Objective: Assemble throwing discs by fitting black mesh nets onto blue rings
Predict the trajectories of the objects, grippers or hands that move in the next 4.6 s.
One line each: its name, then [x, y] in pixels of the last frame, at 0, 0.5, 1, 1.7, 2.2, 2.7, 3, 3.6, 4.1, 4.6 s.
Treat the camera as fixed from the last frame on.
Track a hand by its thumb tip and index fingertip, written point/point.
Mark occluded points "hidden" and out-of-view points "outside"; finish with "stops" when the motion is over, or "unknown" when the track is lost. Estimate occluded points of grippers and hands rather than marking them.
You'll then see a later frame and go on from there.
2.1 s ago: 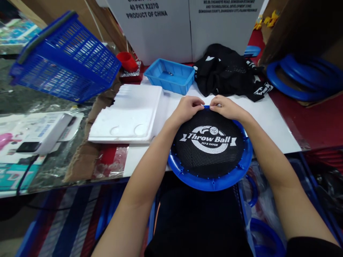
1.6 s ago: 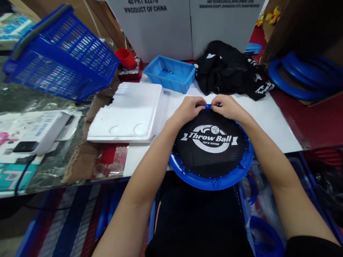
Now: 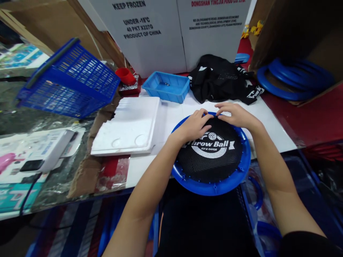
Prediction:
blue ring with black Throw Ball mesh net: [211, 152] [210, 152] [207, 152] [206, 155] [208, 150] [212, 148] [213, 148] [201, 147] [208, 148] [214, 152]
plain blue plastic ring: [296, 75] [296, 75] [296, 75] [296, 75] [292, 53] [249, 101] [217, 136] [200, 143] [211, 144] [217, 145]
left hand: [210, 127]/[214, 119] [212, 124]/[212, 117] [212, 124]/[209, 117] [219, 149]/[218, 124] [233, 172]/[237, 145] [231, 211]/[229, 212] [226, 189]/[219, 171] [203, 193]/[192, 159] [216, 201]/[204, 166] [225, 211]/[212, 179]
right hand: [219, 118]/[214, 118] [219, 119]/[215, 120] [217, 120]/[216, 122] [247, 91]/[243, 87] [295, 70]/[302, 62] unknown

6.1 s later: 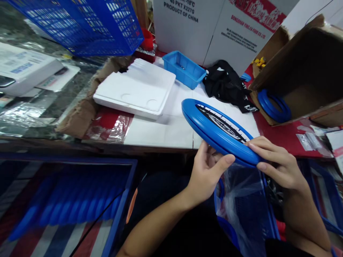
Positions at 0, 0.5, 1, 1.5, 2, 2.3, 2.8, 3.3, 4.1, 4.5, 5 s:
blue ring with black Throw Ball mesh net: [222, 134] [222, 135] [222, 135] [213, 135] [204, 144] [200, 142] [195, 145] [189, 147] [183, 150] [185, 151] [188, 150]
plain blue plastic ring: [222, 131] [222, 133] [222, 133] [213, 135] [205, 144] [202, 142] [199, 145] [194, 146] [190, 150] [192, 150] [195, 150]
left hand: [238, 155]/[226, 142] [236, 157]/[226, 142] [236, 157]/[226, 138] [215, 150]/[209, 151] [195, 168]/[189, 166] [194, 164]/[187, 155] [189, 167]/[180, 156] [181, 169]/[172, 158] [171, 173]/[161, 162] [156, 151]/[157, 149] [165, 148]/[160, 148]
right hand: [254, 164]/[248, 146] [255, 166]/[249, 148] [254, 166]/[249, 149] [230, 171]/[224, 161] [230, 166]/[230, 158] [227, 164]/[223, 161] [227, 163]/[223, 158] [225, 159]/[222, 155] [226, 155]/[221, 152] stops

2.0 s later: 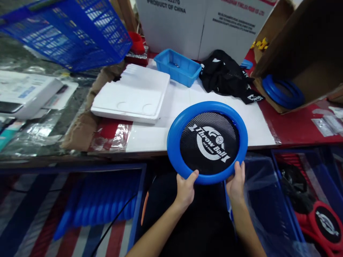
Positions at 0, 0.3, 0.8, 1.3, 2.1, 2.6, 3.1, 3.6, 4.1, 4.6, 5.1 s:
blue ring with black Throw Ball mesh net: [208, 142] [205, 141] [202, 144] [197, 146] [193, 150] [195, 151] [197, 150] [199, 153] [197, 158] stops
plain blue plastic ring: [208, 142] [205, 141] [202, 144] [197, 146] [193, 150] [195, 151] [197, 150] [199, 153] [197, 158] stops
left hand: [199, 169]/[194, 167] [198, 165]/[190, 156] [193, 168]/[184, 157] [186, 171]/[177, 160] [177, 175]/[167, 164] [158, 156]/[160, 153] [166, 152]/[163, 151] [187, 164]/[179, 153] [217, 162]/[226, 154] [216, 161]/[226, 154] [216, 164]/[228, 156]
right hand: [236, 163]/[237, 154] [233, 161]/[229, 158] [233, 160]/[229, 154] [230, 157]/[227, 152] [231, 152]/[226, 149] [230, 154]/[227, 150] [232, 153]/[228, 151] [238, 149]/[229, 148] [238, 152]/[228, 150] stops

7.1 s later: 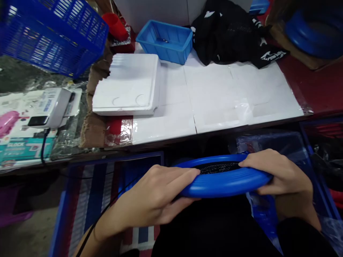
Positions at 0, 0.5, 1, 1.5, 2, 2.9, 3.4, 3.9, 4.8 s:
blue ring with black Throw Ball mesh net: [220, 176] [207, 168] [205, 166] [195, 168] [184, 162] [172, 172] [159, 173] [158, 175] [167, 167]
plain blue plastic ring: [220, 175] [207, 164] [205, 163] [195, 166] [184, 162] [172, 172] [159, 173] [158, 175] [167, 167]
left hand: [195, 195]/[203, 177] [201, 190]/[207, 159] [209, 177]/[216, 156] [187, 179]/[192, 160] [186, 184]/[188, 161] [160, 192]/[156, 166] [145, 191]/[144, 170] [174, 189]/[173, 169] [149, 186]/[155, 162]
right hand: [250, 185]/[238, 166] [227, 177]/[222, 160] [217, 179]/[212, 159] [211, 180]/[198, 154] [203, 179]/[193, 157] [202, 176]/[196, 153] [188, 178]/[185, 156] [182, 190]/[177, 163] [194, 178]/[188, 157]

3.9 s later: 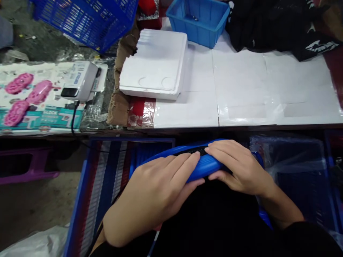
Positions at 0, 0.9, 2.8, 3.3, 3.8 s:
blue ring with black Throw Ball mesh net: hidden hidden [229, 153] [211, 181] hidden
plain blue plastic ring: hidden hidden [229, 146] [211, 181] hidden
left hand: [202, 178]/[201, 158] [174, 171]/[184, 148] [99, 154]/[142, 116] unknown
right hand: [208, 180]/[204, 153] [217, 170]/[216, 148] unknown

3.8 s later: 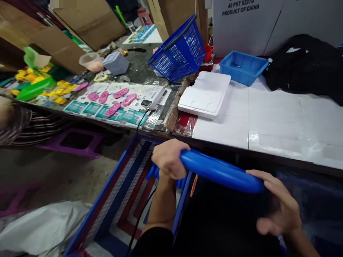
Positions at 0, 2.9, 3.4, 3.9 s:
right hand: [247, 215]/[254, 179] [245, 162]/[241, 155] [286, 185]/[290, 182] [277, 192]/[272, 192]

